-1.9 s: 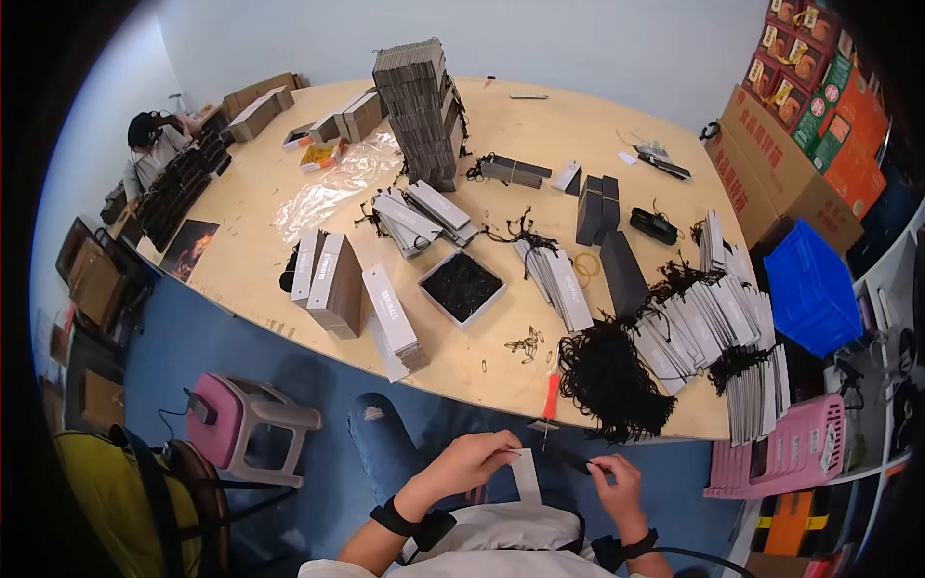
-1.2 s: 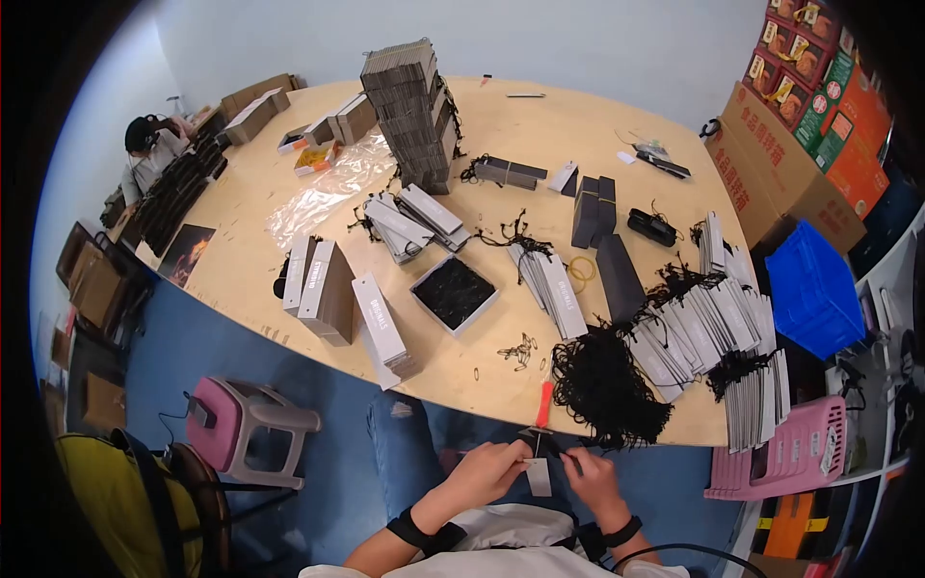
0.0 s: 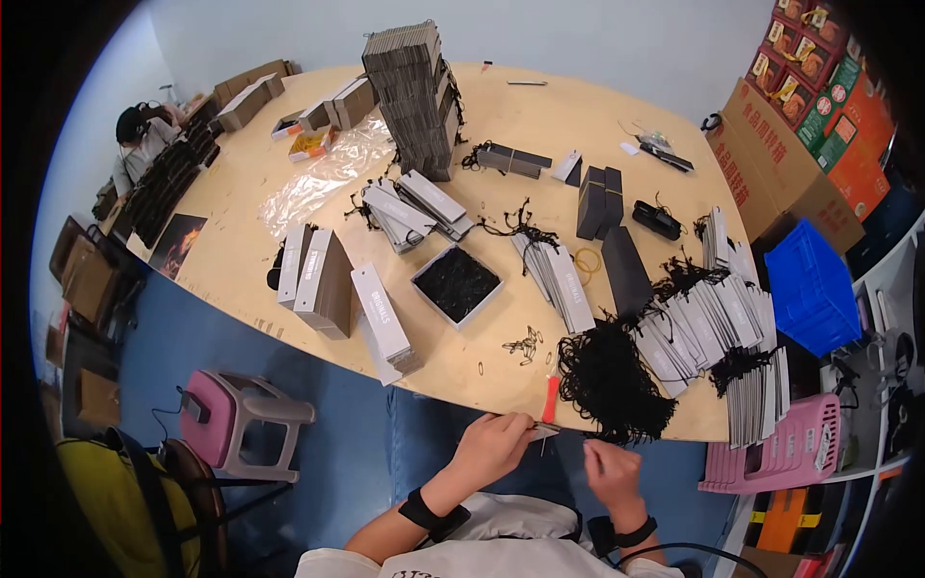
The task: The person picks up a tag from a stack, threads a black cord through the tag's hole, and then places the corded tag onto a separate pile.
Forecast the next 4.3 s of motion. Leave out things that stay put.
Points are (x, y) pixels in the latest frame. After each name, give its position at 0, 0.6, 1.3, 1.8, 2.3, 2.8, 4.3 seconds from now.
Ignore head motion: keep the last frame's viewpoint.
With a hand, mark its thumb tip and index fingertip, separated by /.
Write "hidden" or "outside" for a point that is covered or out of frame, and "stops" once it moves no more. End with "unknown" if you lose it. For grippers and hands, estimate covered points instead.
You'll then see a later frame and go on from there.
light grey paper tag: (380, 355) (380, 355) (380, 355) (377, 349) (387, 402) (456, 448) (524, 436)
black paper tag: (629, 267) (626, 267) (582, 463) (570, 459) (579, 462) (578, 461) hidden
left hand: (534, 432)/(528, 428) (461, 423)/(453, 423) (401, 379)/(367, 349) (382, 383)/(356, 362) (385, 440)/(378, 429) (429, 467)/(425, 462) (509, 444)/(507, 437)
right hand: (587, 447)/(589, 445) (624, 280)/(650, 293) (592, 471)/(593, 463) (585, 469)/(588, 462) (585, 463)/(584, 456) (586, 466)/(589, 459) (626, 284)/(648, 288)

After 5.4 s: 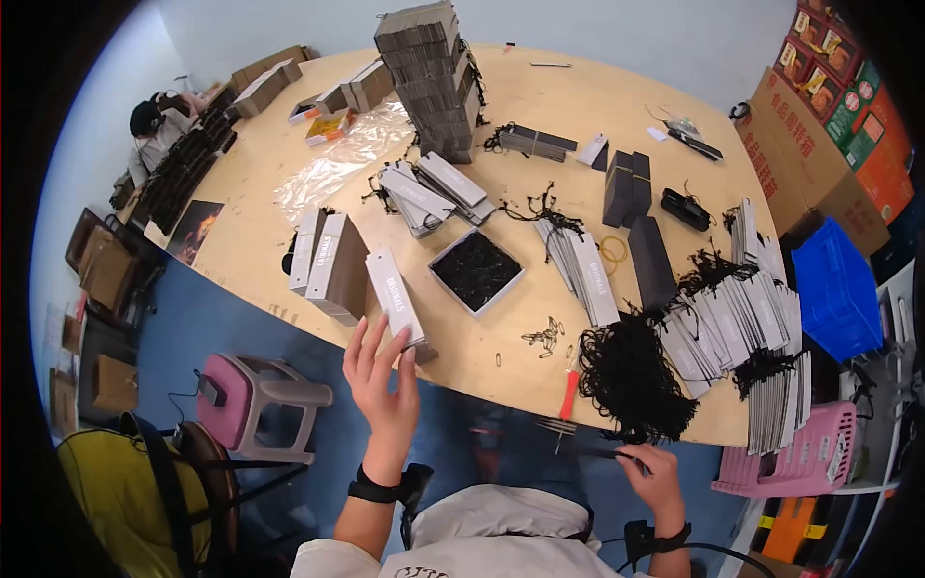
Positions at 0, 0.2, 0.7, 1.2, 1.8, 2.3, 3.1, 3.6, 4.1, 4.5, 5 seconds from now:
light grey paper tag: (395, 296) (395, 296) (390, 295) (370, 322) (487, 404) (566, 442) (572, 443) (571, 444) (554, 438) (524, 424) (518, 425)
left hand: (405, 350)/(402, 328) (407, 346)/(398, 323) (399, 345)/(399, 326) (382, 388)/(372, 369) (489, 475)/(488, 463) (559, 513)/(560, 491) (555, 511)/(569, 494) (554, 517)/(561, 498) (542, 493)/(556, 480) (511, 483)/(519, 475) (484, 446)/(489, 428)
right hand: (621, 459)/(622, 451) (613, 457)/(618, 453) (599, 462)/(603, 455) (578, 450)/(573, 482) (511, 469)/(558, 538) (517, 500)/(587, 492) (536, 508)/(583, 504) (545, 506)/(582, 503) (580, 419)/(568, 403) (622, 418)/(612, 409) (673, 314)/(692, 292)

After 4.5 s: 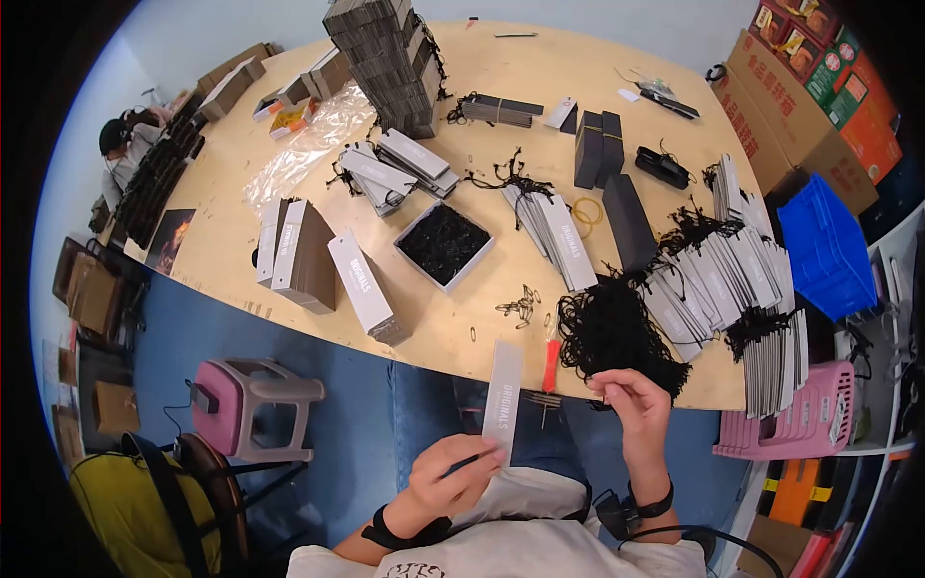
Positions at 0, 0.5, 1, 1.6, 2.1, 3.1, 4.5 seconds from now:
light grey paper tag: (503, 400) (498, 402) (520, 437) (531, 418) (531, 405) hidden hidden
black paper tag: (632, 220) (632, 220) (631, 218) (590, 428) (584, 431) hidden hidden
left hand: (495, 464)/(501, 455) (465, 426)/(467, 407) (489, 448)/(495, 437) (506, 429)/(510, 424) (523, 410)/(519, 402) (376, 335)/(369, 310) (354, 324)/(339, 304)
right hand: (607, 387)/(596, 379) (654, 273)/(673, 248) (635, 239)/(659, 244) (621, 430)/(619, 419) (605, 432)/(605, 424) (564, 436)/(582, 439) (568, 440)/(576, 441)

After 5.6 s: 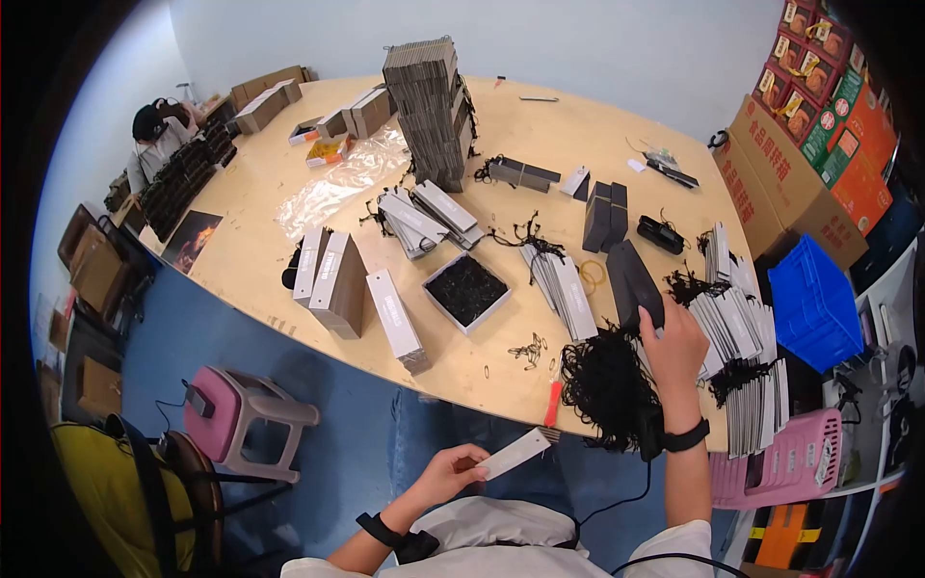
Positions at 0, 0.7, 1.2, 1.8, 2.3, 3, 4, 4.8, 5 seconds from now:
light grey paper tag: (393, 314) (393, 314) (393, 314) (393, 314) (394, 313) (512, 460) hidden hidden hidden
black paper tag: (640, 283) (600, 466) (573, 455) hidden hidden hidden hidden hidden hidden
black paper tag: hidden (629, 282) (629, 282) (629, 282) (628, 276) (633, 368) (578, 460) hidden hidden
left hand: (485, 468)/(490, 458) (504, 478)/(500, 472) (489, 440)/(495, 428) (404, 357)/(399, 335) (385, 352)/(379, 339) (475, 463)/(485, 457) (480, 439)/(482, 434) (403, 347)/(387, 327) (388, 351)/(379, 327)
right hand: (647, 310)/(665, 296) (617, 472)/(621, 466) (584, 463)/(591, 462) (580, 455)/(588, 448) (630, 300)/(653, 309) (662, 395)/(660, 389) (591, 467)/(596, 468) (648, 323)/(658, 322) (632, 298)/(652, 307)

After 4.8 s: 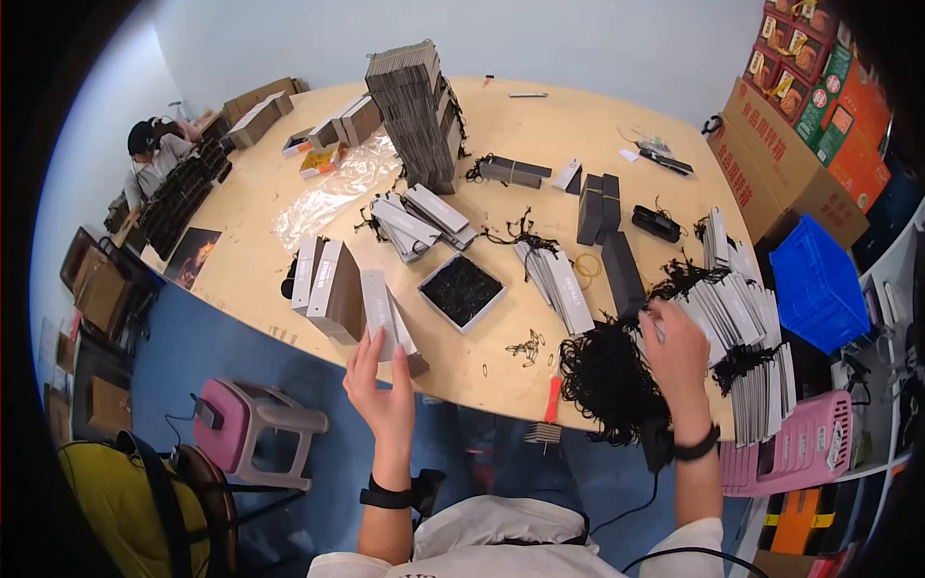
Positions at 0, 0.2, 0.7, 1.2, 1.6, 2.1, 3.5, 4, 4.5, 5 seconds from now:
light grey paper tag: (379, 314) (375, 306) (477, 411) (523, 458) (524, 454) hidden hidden hidden hidden hidden
light grey paper tag: (403, 332) (403, 332) (403, 332) (403, 332) (403, 332) (403, 332) (381, 314) (397, 304) (522, 441) (520, 464)
black paper tag: (626, 273) (623, 269) (638, 303) (589, 476) (591, 464) (579, 455) (566, 444) hidden hidden hidden
left hand: (398, 350)/(381, 331) (383, 355)/(373, 331) (463, 436)/(460, 407) (500, 475)/(505, 466) (508, 468)/(508, 459) (452, 423)/(455, 409) (396, 352)/(379, 329) (374, 361)/(360, 341) (492, 451)/(497, 445) (493, 474)/(496, 468)
right hand: (643, 314)/(654, 312) (627, 289)/(648, 297) (661, 335)/(665, 333) (618, 475)/(617, 472) (605, 471)/(606, 464) (597, 464)/(601, 460) (537, 461)/(549, 453) (546, 469)/(566, 470) (623, 293)/(647, 288) (638, 277)/(654, 283)

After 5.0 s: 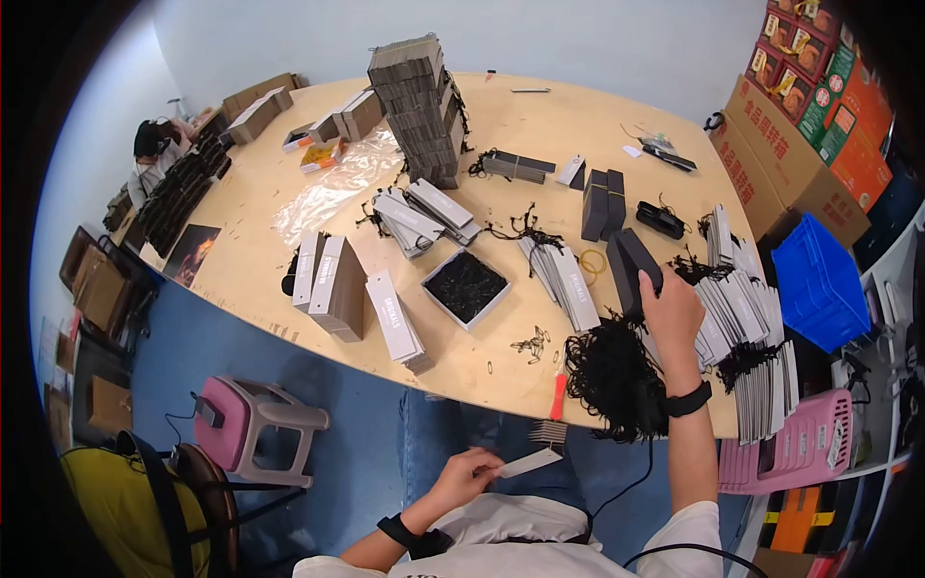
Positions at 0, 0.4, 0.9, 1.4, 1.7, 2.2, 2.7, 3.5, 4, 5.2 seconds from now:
light grey paper tag: (526, 462) (533, 458) (539, 446) hidden hidden hidden hidden hidden hidden hidden
light grey paper tag: (392, 316) (392, 316) (392, 316) (392, 316) (392, 316) (383, 317) (493, 425) (536, 460) (542, 447) hidden
black paper tag: (640, 263) (635, 260) (590, 453) (580, 449) (572, 445) hidden hidden hidden hidden hidden
left hand: (497, 472)/(501, 466) (505, 472)/(507, 466) (527, 452)/(526, 443) (489, 436)/(493, 423) (403, 367)/(388, 336) (396, 356)/(390, 338) (466, 439)/(466, 439) (508, 470)/(512, 467) (520, 456)/(524, 449) (419, 374)/(410, 342)
right hand: (644, 273)/(660, 280) (642, 275)/(657, 274) (613, 455)/(614, 448) (585, 454)/(592, 453) (555, 459)/(568, 458) (559, 465)/(570, 463) (627, 386)/(630, 388) (560, 456)/(572, 451) (560, 448)/(576, 448) (635, 286)/(653, 296)

